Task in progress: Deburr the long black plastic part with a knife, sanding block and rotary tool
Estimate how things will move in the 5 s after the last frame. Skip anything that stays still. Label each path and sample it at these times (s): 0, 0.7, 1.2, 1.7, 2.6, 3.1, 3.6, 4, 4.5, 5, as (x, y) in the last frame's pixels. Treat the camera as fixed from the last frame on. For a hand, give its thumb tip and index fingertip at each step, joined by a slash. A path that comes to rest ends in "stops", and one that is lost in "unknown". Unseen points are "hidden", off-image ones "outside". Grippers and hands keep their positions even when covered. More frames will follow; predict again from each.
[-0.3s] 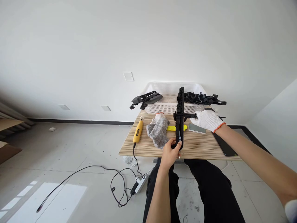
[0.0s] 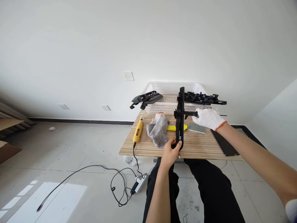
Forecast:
long black plastic part: (180, 120) (182, 121) (177, 120) (177, 121) (175, 118) (175, 118) (178, 112) (178, 105) (175, 107) (175, 107)
black caliper: (194, 113) (195, 110) (198, 115) (185, 119) (191, 123) stops
yellow utility knife: (175, 128) (175, 128) (175, 128) (175, 128) (175, 128) (176, 131) (190, 127) (194, 133) (190, 138) (190, 138)
left hand: (181, 141)/(180, 141) (183, 144)/(182, 144) (182, 144)/(180, 143) (183, 143)/(179, 143) (183, 141)/(179, 141) (182, 142)/(179, 140) (180, 142)/(177, 129) (179, 132)/(175, 124) (170, 128)/(176, 132) (167, 127)/(177, 132)
right hand: (194, 115)/(199, 112) (195, 112)/(200, 111) (200, 120)/(204, 122) (188, 121)/(186, 116) (190, 126)/(189, 123) (180, 135)/(180, 126) (197, 130)/(193, 129) (204, 134)/(201, 135) (198, 138)/(196, 139) (198, 138)/(198, 140)

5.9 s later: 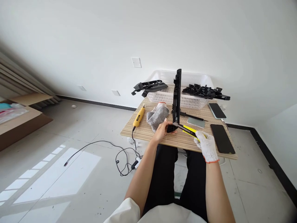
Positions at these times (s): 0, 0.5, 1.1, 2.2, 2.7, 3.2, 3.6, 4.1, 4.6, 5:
long black plastic part: (177, 100) (177, 100) (175, 104) (172, 114) (171, 119) (171, 120) (171, 122) (169, 122) (168, 125) (168, 126)
yellow utility knife: (189, 131) (187, 135) (193, 130) (192, 134) (190, 134) (188, 138) (189, 137) (187, 138) (188, 137) (186, 142)
left hand: (167, 118)/(176, 123) (168, 119)/(175, 124) (173, 122)/(170, 123) (174, 124)/(174, 123) (175, 124)/(173, 125) (174, 125)/(172, 121) (174, 125)/(171, 124) (171, 122)/(168, 123) (172, 125)/(170, 122) (172, 122)/(169, 123)
right hand: (194, 132)/(193, 135) (194, 132)/(193, 135) (198, 131)/(197, 134) (198, 134)/(196, 135) (195, 136)/(193, 137) (194, 137)/(192, 137) (194, 137)/(192, 137) (194, 137)/(192, 137) (194, 137)/(192, 137) (193, 139)/(190, 139)

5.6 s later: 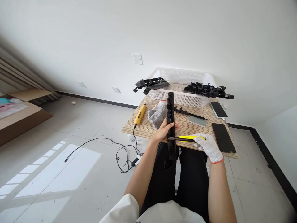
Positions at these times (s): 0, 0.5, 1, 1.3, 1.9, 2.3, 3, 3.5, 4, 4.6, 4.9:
long black plastic part: (171, 129) (171, 134) (170, 138) (169, 139) (168, 139) (171, 142) (169, 140) (169, 145) (166, 145) (165, 148) (168, 149)
yellow utility knife: (187, 139) (187, 138) (188, 134) (187, 138) (190, 134) (191, 131) (188, 135) (188, 134) (187, 138) (189, 134) (187, 137)
left hand: (175, 122)/(173, 121) (175, 121)/(173, 124) (175, 122)/(173, 122) (174, 120)/(172, 124) (172, 119)/(171, 122) (175, 128)/(174, 121) (170, 117)/(171, 122) (172, 121)/(173, 118) (169, 119)/(169, 113) (168, 120)/(168, 113) (169, 119)/(166, 113)
right hand: (193, 136)/(192, 136) (193, 137)/(191, 138) (193, 137)/(192, 137) (194, 135)/(192, 137) (196, 134)/(194, 134) (198, 131)/(197, 133) (194, 135)/(192, 134) stops

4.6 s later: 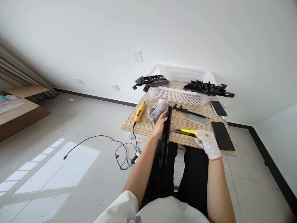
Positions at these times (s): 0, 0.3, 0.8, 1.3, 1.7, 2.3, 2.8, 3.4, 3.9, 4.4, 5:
long black plastic part: (165, 146) (167, 147) (169, 151) (166, 152) (167, 154) (168, 157) (168, 157) (168, 157) (167, 158) (165, 159) (169, 160)
yellow utility knife: (189, 133) (186, 135) (186, 134) (186, 135) (185, 134) (187, 131) (185, 135) (185, 137) (186, 135) (189, 129) (192, 131)
left hand: (168, 118)/(168, 111) (169, 117)/(166, 111) (171, 120)/(167, 110) (171, 117)/(169, 111) (172, 120)/(168, 115) (172, 117)/(168, 118) (172, 118)/(169, 119) (173, 119)/(171, 117) (173, 120)/(174, 116) (172, 118)/(173, 118) (167, 146)/(171, 134)
right hand: (194, 133)/(193, 135) (193, 133)/(192, 134) (193, 133)/(192, 134) (192, 133)/(192, 135) (192, 132)/(192, 135) (192, 132)/(191, 134) (192, 132)/(191, 134) (191, 133)/(190, 135) (193, 133)/(192, 135) (195, 131)/(194, 134) (199, 129)/(203, 138)

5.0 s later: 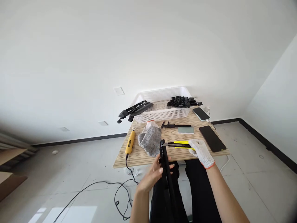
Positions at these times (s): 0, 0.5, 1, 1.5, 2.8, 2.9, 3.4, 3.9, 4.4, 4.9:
long black plastic part: (168, 183) (162, 182) (164, 159) (166, 158) (165, 159) (166, 159) (166, 159) (162, 147) (164, 140) (157, 136)
yellow utility knife: (181, 144) (182, 145) (181, 143) (182, 147) (184, 136) (181, 138) (172, 136) stops
left hand: (162, 168)/(165, 154) (164, 161)/(166, 169) (162, 147)/(162, 145) (165, 148)/(165, 145) (162, 140)/(161, 139) (162, 140)/(161, 139) (162, 140)/(162, 139) (157, 134)/(159, 138) (163, 138)/(165, 137) (161, 138)/(160, 141)
right hand: (187, 140)/(194, 147) (188, 140)/(196, 146) (187, 140)/(190, 145) (188, 142)/(189, 144) (190, 137)/(188, 138) (185, 141)/(184, 136) (178, 142)/(173, 132) (168, 157)/(171, 151) (165, 155)/(168, 153) (176, 139)/(176, 136)

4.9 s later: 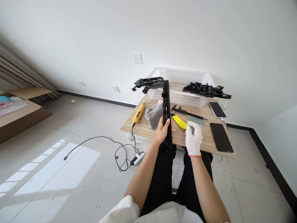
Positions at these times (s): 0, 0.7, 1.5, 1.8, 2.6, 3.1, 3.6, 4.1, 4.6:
long black plastic part: (167, 116) (169, 116) (169, 114) (170, 112) (169, 112) (181, 107) (184, 102) (179, 100) (179, 100)
yellow utility knife: (181, 123) (196, 122) (192, 130) (191, 131) (189, 133) (191, 130) (193, 131) (192, 130) (189, 133)
left hand: (171, 120)/(169, 122) (171, 129)/(170, 121) (172, 123)/(171, 118) (171, 120)/(171, 118) (170, 118)/(164, 122) (176, 126)/(173, 115) (176, 124)/(176, 118) (172, 122)/(175, 118) (170, 119)/(175, 118)
right hand: (185, 126)/(185, 123) (200, 129)/(199, 123) (199, 135)/(197, 130) (199, 135)/(197, 130) (198, 136)/(194, 130) (199, 134)/(196, 127) (204, 134)/(202, 129) (200, 134)/(198, 128) (198, 134)/(196, 128)

